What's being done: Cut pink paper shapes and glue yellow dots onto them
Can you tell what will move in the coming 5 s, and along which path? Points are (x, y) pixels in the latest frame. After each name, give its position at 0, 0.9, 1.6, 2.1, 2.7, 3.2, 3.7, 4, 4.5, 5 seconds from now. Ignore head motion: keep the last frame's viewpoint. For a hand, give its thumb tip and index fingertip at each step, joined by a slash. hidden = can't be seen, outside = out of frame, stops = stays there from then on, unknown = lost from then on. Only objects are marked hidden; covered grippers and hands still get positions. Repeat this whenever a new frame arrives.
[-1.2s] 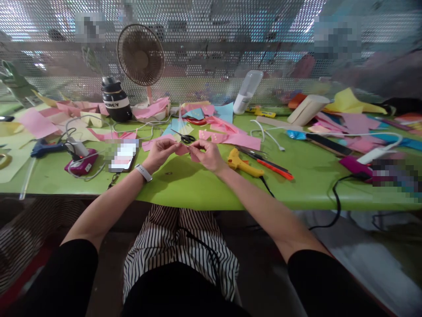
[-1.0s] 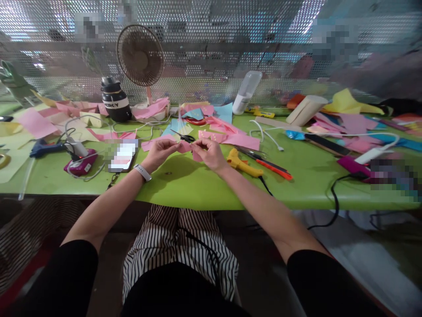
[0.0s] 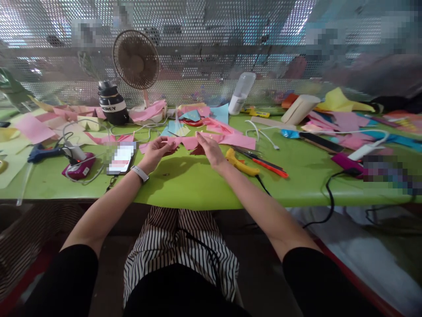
scalloped pink paper strip: (183, 142) (182, 142) (187, 149) (187, 149) (187, 149) (187, 149) (189, 155) stops
thin wooden stick: hidden hidden hidden hidden (155, 123) (154, 126) (171, 141) hidden hidden hidden
left hand: (175, 143)/(171, 141) (165, 138)/(164, 131) (175, 147)/(177, 138) (174, 146)/(175, 139) (148, 127)/(148, 126) (151, 131)/(153, 129) (174, 141)/(176, 149) (180, 157)/(175, 154) (180, 155)/(175, 155) (180, 157)/(174, 157)
right hand: (195, 134)/(195, 146) (190, 141)/(189, 141) (196, 142)/(195, 146) (195, 142)/(195, 133) (211, 124)/(207, 126) (192, 145)/(193, 148) (193, 150)/(197, 154) stops

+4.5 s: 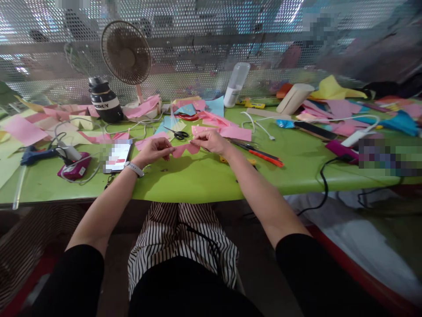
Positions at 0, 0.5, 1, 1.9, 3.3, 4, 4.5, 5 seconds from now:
scalloped pink paper strip: (185, 150) (185, 151) (182, 142) (179, 148) (178, 155) (176, 158) stops
left hand: (176, 151)/(171, 151) (177, 152)/(170, 153) (165, 134)/(161, 131) (179, 145)/(181, 135) (182, 144)/(182, 149) (177, 141)/(178, 146) (176, 149)/(181, 142) (177, 149)/(182, 141)
right hand: (188, 143)/(192, 147) (187, 145)/(192, 148) (189, 137)/(196, 142) (180, 143)/(182, 143) (183, 137)/(187, 142) (186, 147)/(175, 146) stops

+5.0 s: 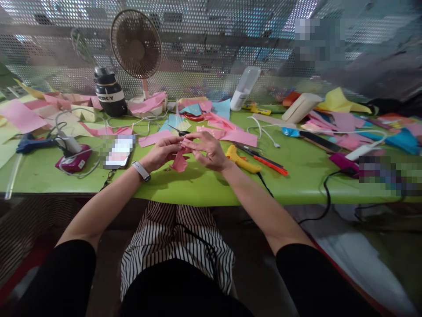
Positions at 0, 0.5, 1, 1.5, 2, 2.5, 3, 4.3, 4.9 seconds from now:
scalloped pink paper strip: (180, 158) (180, 157) (178, 137) (179, 135) (179, 135) (180, 135) (180, 136) (182, 148) (181, 154)
left hand: (183, 148)/(188, 140) (182, 147)/(187, 140) (175, 133)/(175, 123) (177, 134)/(177, 124) (178, 134)/(177, 124) (175, 134)/(176, 124) (176, 134)/(176, 124) (181, 142)/(186, 132) (184, 143)/(185, 140)
right hand: (192, 151)/(179, 146) (192, 150)/(180, 144) (176, 153)/(190, 120) (178, 149)/(180, 132) (178, 150)/(180, 133) (178, 150)/(179, 133) (178, 150)/(179, 133) (193, 140)/(187, 134) (186, 143)/(186, 145)

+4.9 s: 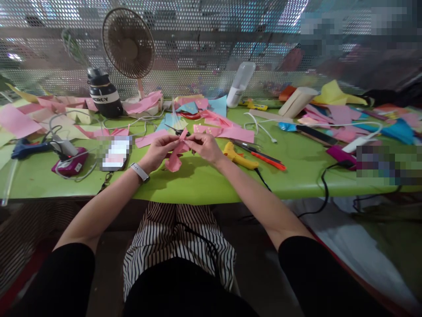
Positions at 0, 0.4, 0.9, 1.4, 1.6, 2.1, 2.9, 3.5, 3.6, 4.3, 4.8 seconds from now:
scalloped pink paper strip: (177, 153) (181, 156) (178, 157) (179, 157) (179, 157) (178, 159) (178, 159) stops
left hand: (181, 142)/(182, 140) (184, 146)/(185, 145) (184, 145)/(184, 150) (183, 144)/(182, 149) (182, 145)/(182, 150) (181, 144)/(182, 148) (179, 142)/(181, 146) (181, 147)/(183, 146) (181, 146)/(183, 146) (186, 152)/(184, 139) (186, 153)/(187, 138)

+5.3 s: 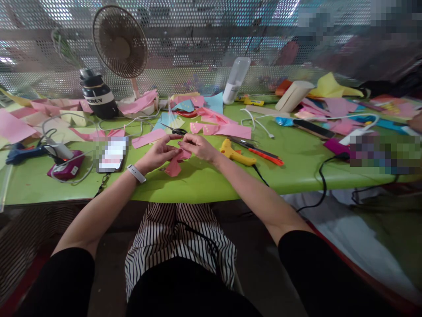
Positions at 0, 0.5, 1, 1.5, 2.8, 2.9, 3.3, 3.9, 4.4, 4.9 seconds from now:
scalloped pink paper strip: (177, 161) (177, 159) (177, 158) (175, 156) (175, 155) (175, 145) (179, 140) (182, 139) (178, 148) (178, 149)
thin wooden stick: hidden hidden hidden hidden (174, 139) (166, 133) (172, 134) (170, 140) stops
left hand: (182, 153)/(183, 138) (181, 153)/(182, 138) (180, 151)/(181, 137) (179, 147)/(181, 140) (171, 135)/(173, 140) (164, 129)/(167, 138) (174, 137)/(171, 138) (172, 146)/(171, 146) (166, 146)/(165, 147) (163, 143)/(166, 141)
right hand: (176, 144)/(185, 149) (182, 133)/(188, 148) (178, 140)/(186, 147) (180, 144)/(182, 146) (181, 143)/(181, 146) (183, 137)/(183, 140) (180, 142)/(176, 143) (195, 126)/(190, 119) (186, 144)/(188, 146) (189, 139)/(187, 139)

